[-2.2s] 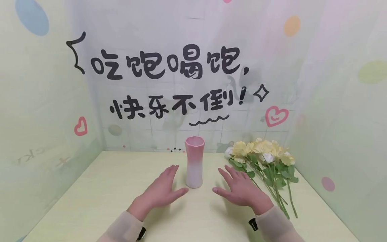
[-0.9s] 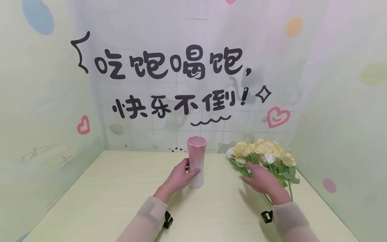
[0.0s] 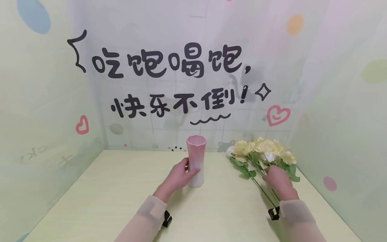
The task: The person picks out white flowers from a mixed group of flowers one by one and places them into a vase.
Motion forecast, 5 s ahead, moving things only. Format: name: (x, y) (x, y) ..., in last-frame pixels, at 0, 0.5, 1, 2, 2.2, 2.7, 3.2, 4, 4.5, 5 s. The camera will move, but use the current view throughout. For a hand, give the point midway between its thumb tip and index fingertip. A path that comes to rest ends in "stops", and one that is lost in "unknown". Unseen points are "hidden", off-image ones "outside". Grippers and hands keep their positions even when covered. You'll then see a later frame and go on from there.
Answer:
white rose with leafy stem: hidden hidden hidden (257, 165) (257, 165) (257, 165) (257, 166) (249, 162) (243, 154) (242, 149)
large white rose with leafy stem: (246, 170) (246, 170) (246, 170) (246, 170) (246, 170) (246, 170) (246, 170) (240, 160) (236, 158) (230, 167)
yellow flower with thin stem: (250, 161) (251, 162) (251, 159) (219, 177) stops
right hand: (260, 178) (263, 181) (265, 180) (241, 166) (249, 172) (253, 183) (252, 183) (248, 175) (245, 167) (245, 166)

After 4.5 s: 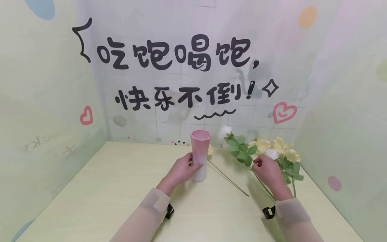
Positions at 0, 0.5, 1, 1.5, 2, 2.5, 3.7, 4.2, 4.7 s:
white rose with leafy stem: (248, 151) (247, 146) (242, 142) (244, 135) (245, 126) (245, 104) (223, 102) (202, 117) (190, 122)
large white rose with leafy stem: (242, 155) (237, 164) stops
right hand: (249, 164) (249, 163) (244, 160) (240, 155) (236, 147) (231, 128) (203, 123) (196, 130) (200, 132)

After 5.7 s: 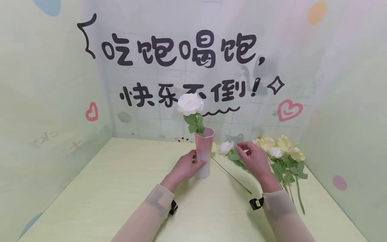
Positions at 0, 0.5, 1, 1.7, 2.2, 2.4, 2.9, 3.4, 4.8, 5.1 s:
large white rose with leafy stem: (238, 161) (238, 161) (238, 161) (243, 164) (243, 158) (243, 153) (245, 138) (247, 132) (276, 105) (274, 100)
right hand: (231, 146) (238, 154) (244, 167) (246, 173) (244, 168) (244, 165) (244, 151) (243, 145) (246, 111) (241, 109)

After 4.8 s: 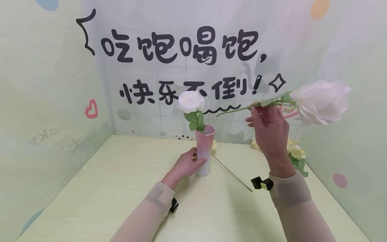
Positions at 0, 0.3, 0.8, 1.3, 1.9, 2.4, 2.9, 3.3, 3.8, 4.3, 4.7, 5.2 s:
large white rose with leafy stem: (278, 103) (276, 98) (245, 92) (213, 114) (205, 118) stops
yellow flower with thin stem: hidden hidden hidden hidden hidden hidden (288, 151) (288, 151) (288, 154) (289, 147) (275, 142) (253, 155)
right hand: (248, 109) (242, 107) (223, 109) (210, 119) (216, 129) (229, 145) (244, 155) (265, 156) (281, 172) (282, 166) (273, 158) (254, 166)

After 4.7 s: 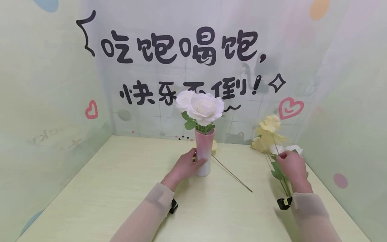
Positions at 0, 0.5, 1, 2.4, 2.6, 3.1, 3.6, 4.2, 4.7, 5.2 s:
white rose with leafy stem: (279, 168) (279, 168) (279, 168) (283, 168) (283, 165) (286, 152) (281, 140) (275, 131) (261, 115) (251, 88)
yellow flower with thin stem: (275, 143) (254, 155) (254, 159) stops
right hand: (273, 158) (254, 166) (259, 164) (279, 177) (279, 174) (279, 160) (276, 149) (269, 142) (254, 126) (241, 105)

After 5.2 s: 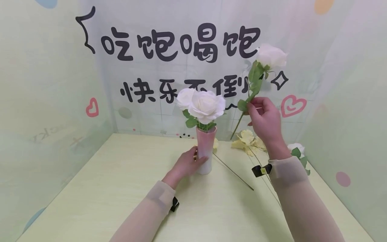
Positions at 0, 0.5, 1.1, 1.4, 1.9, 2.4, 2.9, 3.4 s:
white rose with leafy stem: (254, 86) (251, 88) (228, 100) hidden hidden hidden hidden hidden
right hand: (243, 103) (235, 100) (218, 115) (213, 124) (219, 131) (226, 140) (230, 150) (242, 150)

